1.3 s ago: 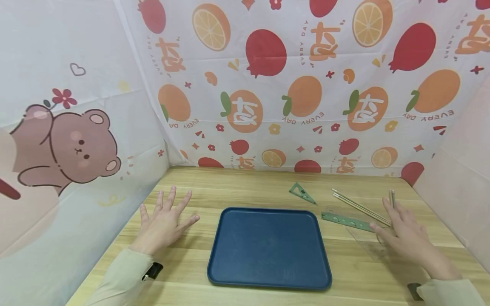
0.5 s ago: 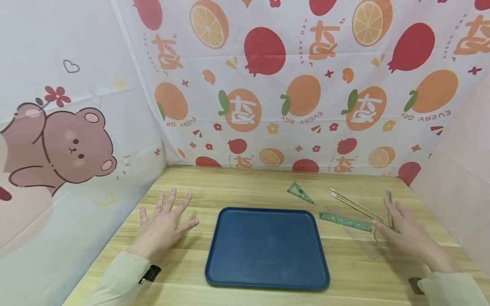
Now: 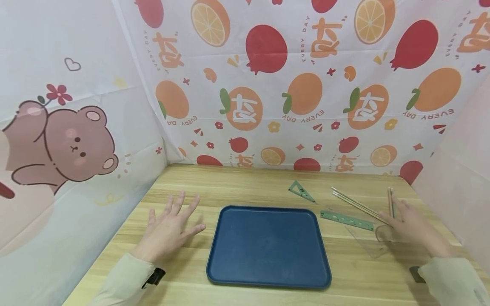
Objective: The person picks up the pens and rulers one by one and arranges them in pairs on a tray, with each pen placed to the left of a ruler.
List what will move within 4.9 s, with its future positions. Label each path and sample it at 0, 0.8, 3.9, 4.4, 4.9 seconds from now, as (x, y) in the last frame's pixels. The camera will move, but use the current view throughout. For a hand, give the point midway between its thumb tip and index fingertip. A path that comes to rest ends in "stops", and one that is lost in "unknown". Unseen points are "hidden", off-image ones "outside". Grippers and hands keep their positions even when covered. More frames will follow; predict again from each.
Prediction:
left hand: (191, 211) (201, 236) (201, 250) unknown

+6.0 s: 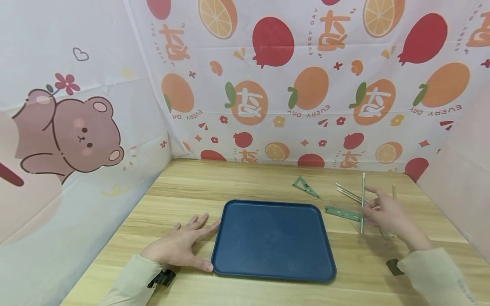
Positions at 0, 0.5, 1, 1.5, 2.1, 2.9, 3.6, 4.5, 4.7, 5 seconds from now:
teal pencil: (363, 203) (345, 209) (326, 213) (309, 216) (288, 224) (263, 231) (248, 235) (233, 238) (231, 238) (227, 239)
right hand: (352, 199) (333, 204) (313, 206) (294, 210) (272, 217) (247, 225) (232, 228) (217, 233) (214, 232) (211, 234)

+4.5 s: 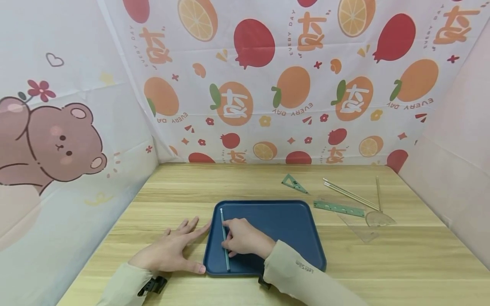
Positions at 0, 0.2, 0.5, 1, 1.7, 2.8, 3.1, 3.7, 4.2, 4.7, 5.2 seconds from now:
right hand: (208, 234) (205, 234) (202, 236) (200, 236) (200, 235) (224, 226) (227, 226) (238, 220) (262, 207) (290, 196) (312, 196)

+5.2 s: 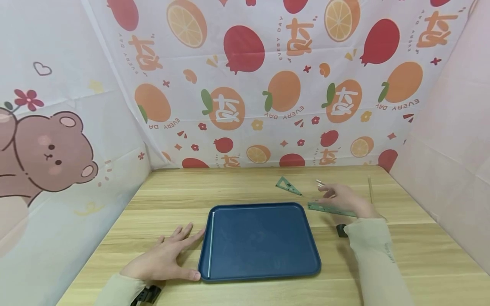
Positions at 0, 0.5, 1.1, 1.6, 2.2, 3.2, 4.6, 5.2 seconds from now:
right hand: (305, 198) (322, 202) (326, 209) (326, 211) (326, 211) (328, 211) (329, 207) (324, 204)

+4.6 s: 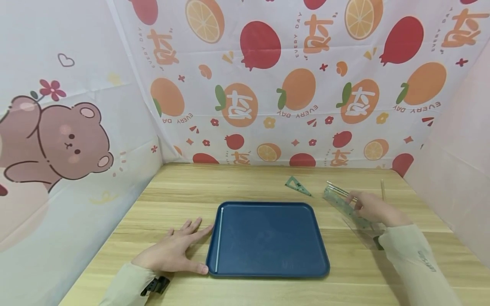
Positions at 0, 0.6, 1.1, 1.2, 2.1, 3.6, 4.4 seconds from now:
green straight ruler: (346, 208) (343, 205) (339, 203) (339, 203) (330, 202) (303, 208) (290, 214)
right hand: (340, 209) (335, 206) (331, 205) (331, 205) (320, 204) (294, 207) (280, 212)

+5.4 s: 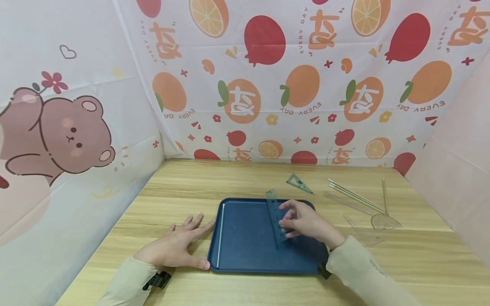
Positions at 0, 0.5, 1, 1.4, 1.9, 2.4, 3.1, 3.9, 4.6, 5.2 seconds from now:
green straight ruler: (276, 218) (268, 222) (257, 226) (251, 228) (246, 230) (240, 232) (234, 233) (228, 234) stops
right hand: (266, 217) (258, 220) (246, 223) (239, 225) (234, 225) (228, 227) (223, 230) (220, 230) (217, 233) (218, 237)

